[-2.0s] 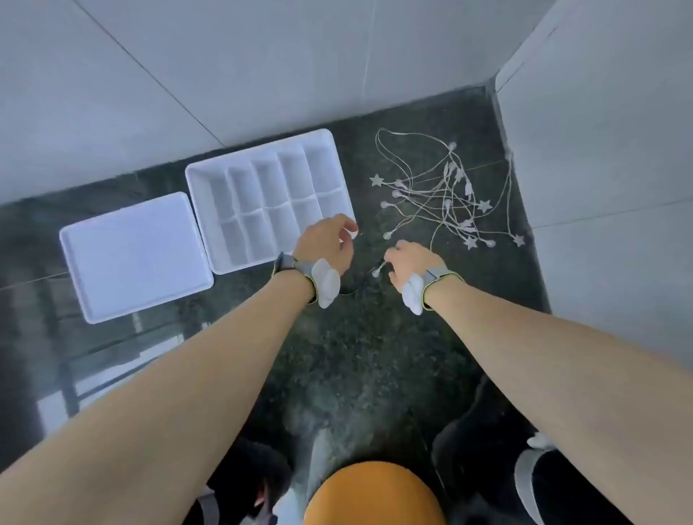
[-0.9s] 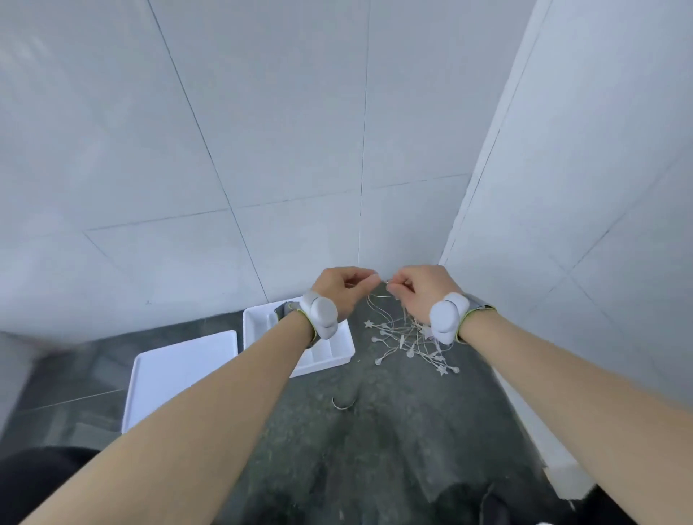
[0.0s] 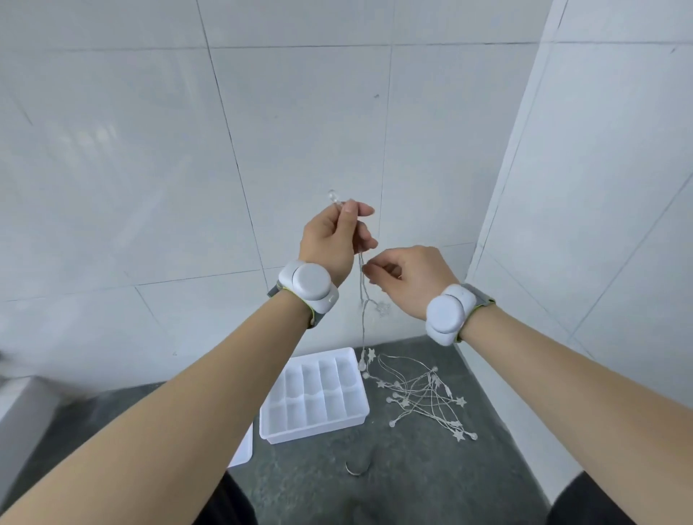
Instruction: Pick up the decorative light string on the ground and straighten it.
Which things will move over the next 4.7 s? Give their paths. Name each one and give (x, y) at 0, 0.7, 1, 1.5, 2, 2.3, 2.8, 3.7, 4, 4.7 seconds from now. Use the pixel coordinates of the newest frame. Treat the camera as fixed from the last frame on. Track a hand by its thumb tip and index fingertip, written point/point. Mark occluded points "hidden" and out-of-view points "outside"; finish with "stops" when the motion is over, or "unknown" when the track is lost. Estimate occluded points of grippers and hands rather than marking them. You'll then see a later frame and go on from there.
white star and globe light string: (409, 388) (399, 372) (404, 371) (407, 372) (424, 369) (422, 371) (415, 371) (409, 386) (410, 379) (422, 374)
left hand: (348, 205)/(369, 217) (362, 222)/(372, 241) (366, 215)/(379, 232) (352, 221)/(363, 239) (357, 256)/(374, 272) (388, 271)/(400, 285) (389, 262)/(395, 282) (390, 235)/(402, 255) (365, 233)/(378, 252) (379, 268)/(387, 287)
right hand: (366, 266)/(369, 277) (361, 343)/(369, 344) (353, 348)/(378, 354) (389, 339)/(389, 342) (399, 275)/(406, 278) (392, 266)/(404, 276) (409, 257)/(413, 282) (390, 376)/(394, 370) (387, 354)/(384, 351) (391, 273)/(406, 284)

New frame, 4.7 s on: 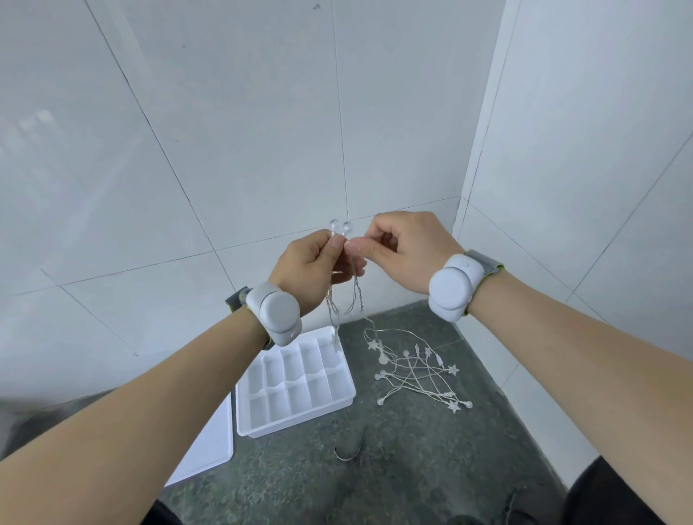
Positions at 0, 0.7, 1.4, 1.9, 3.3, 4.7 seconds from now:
white star and globe light string: (398, 363) (383, 367) (362, 341) (378, 356) (337, 338) (335, 350)
left hand: (338, 236)/(351, 258) (327, 215)/(337, 241) (318, 179)/(333, 205) (289, 201)/(308, 222) (325, 199)/(336, 224) (322, 176)/(334, 205)
right hand: (349, 241)/(371, 253) (364, 253)/(377, 267) (369, 342)/(387, 342) (366, 302)/(364, 294) (370, 301)/(365, 301) (371, 352)/(368, 324)

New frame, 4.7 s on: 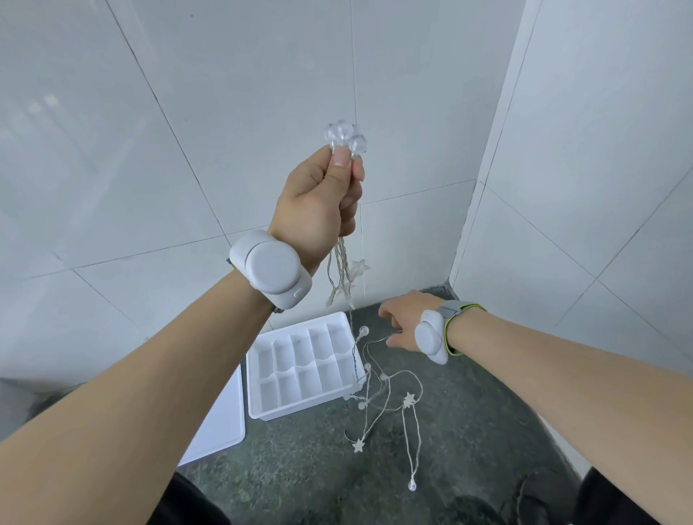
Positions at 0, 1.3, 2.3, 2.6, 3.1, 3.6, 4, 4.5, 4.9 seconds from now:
white star and globe light string: (355, 336) (393, 319) (367, 311) (358, 300) (373, 342) (335, 286) (359, 289) (354, 278) (361, 294)
left hand: (342, 153)/(355, 183) (317, 193)/(333, 213) (372, 211)/(377, 229) (350, 189)/(360, 209) (343, 200)/(347, 221) (308, 165)/(320, 182) (342, 167)/(354, 186) (324, 157)/(338, 174) (305, 174)/(317, 192)
right hand: (386, 338)/(382, 311) (380, 241)/(399, 241) (392, 178)/(399, 213) (380, 302)/(378, 289) (377, 257)/(372, 272) (414, 318)/(418, 322) (394, 321)/(389, 306) (393, 320)/(394, 324) (406, 279)/(396, 272)

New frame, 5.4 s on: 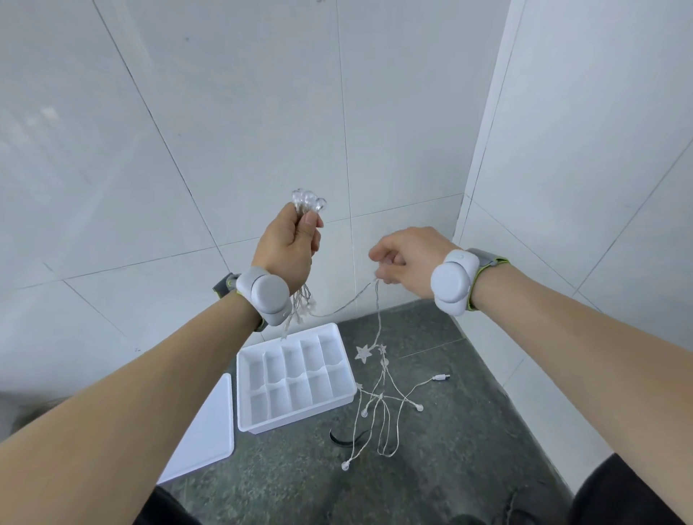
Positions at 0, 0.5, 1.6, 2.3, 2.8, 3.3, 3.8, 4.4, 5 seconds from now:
white star and globe light string: (352, 301) (348, 321) (342, 296) (309, 303) (326, 303) (348, 306) (338, 301) (323, 294) (327, 293)
left hand: (309, 214)/(318, 230) (347, 233)/(361, 243) (332, 187)/(344, 211) (302, 193)/(315, 216) (320, 216)/(333, 236) (356, 232)/(368, 246) (336, 214)/(346, 231) (330, 211)/(337, 231) (335, 215)/(342, 235)
right hand: (381, 266)/(374, 259) (349, 235)/(362, 233) (360, 352)/(380, 351) (367, 315)/(369, 309) (366, 239)/(384, 247) (362, 223)/(376, 232) (378, 278)/(371, 282) (366, 270)/(365, 284) (368, 260)/(367, 269)

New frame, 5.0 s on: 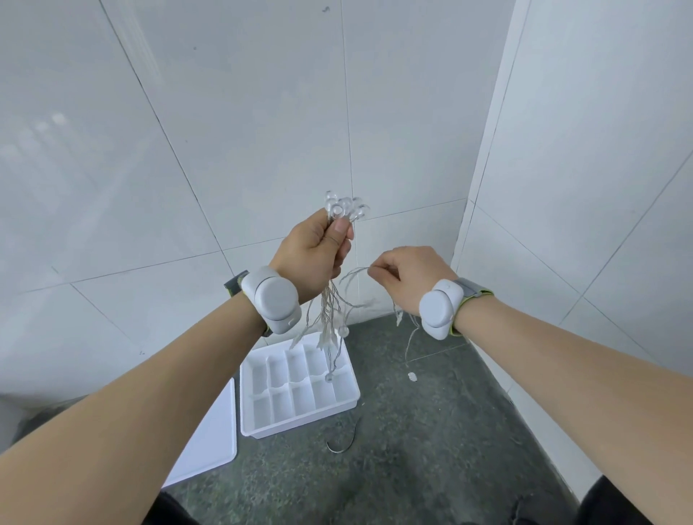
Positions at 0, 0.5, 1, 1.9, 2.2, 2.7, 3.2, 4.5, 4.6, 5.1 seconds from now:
white star and globe light string: (331, 298) (325, 284) (337, 288) (355, 281) (360, 284) (334, 278) (294, 289) (342, 306) (339, 301) (343, 284)
left hand: (339, 220)/(347, 240) (310, 190)/(322, 209) (331, 190)/(341, 210) (340, 170)/(355, 190) (348, 172)/(363, 193) (322, 173)/(335, 194) (291, 203)/(301, 220) (350, 224)/(356, 243) (342, 215)/(349, 235) (337, 188)/(349, 210)
right hand: (372, 265)/(371, 274) (422, 330)/(422, 334) (401, 329)/(410, 337) (373, 337)/(382, 346) (348, 354)/(352, 343) (380, 343)/(378, 335) (377, 283)/(376, 274) (385, 208)/(388, 231) (386, 239)/(384, 254) (365, 351)/(353, 326)

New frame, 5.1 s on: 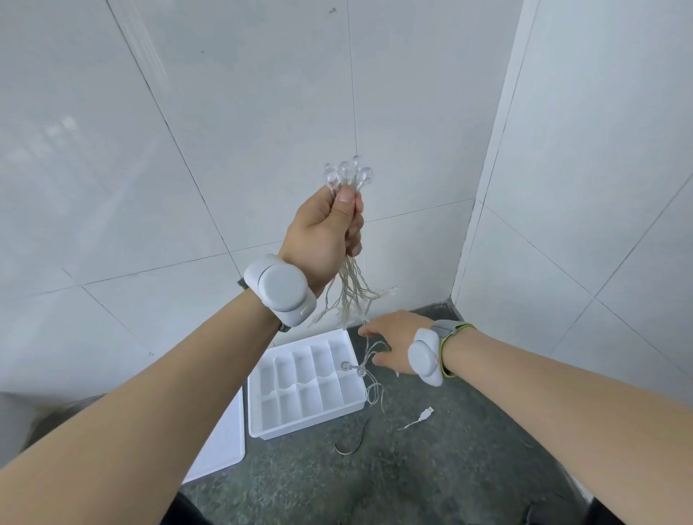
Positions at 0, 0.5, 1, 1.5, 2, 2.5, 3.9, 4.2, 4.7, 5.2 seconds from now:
white star and globe light string: (352, 287) (332, 290) (294, 285) (297, 321) (302, 317) (299, 314) (315, 308) (310, 308) (304, 317) (350, 326)
left hand: (345, 190)/(357, 212) (332, 202)/(340, 227) (290, 208)/(298, 227) (323, 223)/(321, 244) (353, 254)/(326, 252) (340, 245)/(315, 244) (364, 238)/(328, 243) (358, 236)/(321, 241) (352, 269)/(318, 257) (370, 315)/(350, 295)
right hand: (373, 353)/(361, 328) (363, 314)/(370, 329) (405, 279)/(401, 286) (377, 272)/(378, 281) (369, 264)/(369, 269) (375, 267)/(373, 277) (354, 292)/(361, 293) (367, 275)/(365, 287) (381, 248)/(375, 264) (387, 235)/(381, 252)

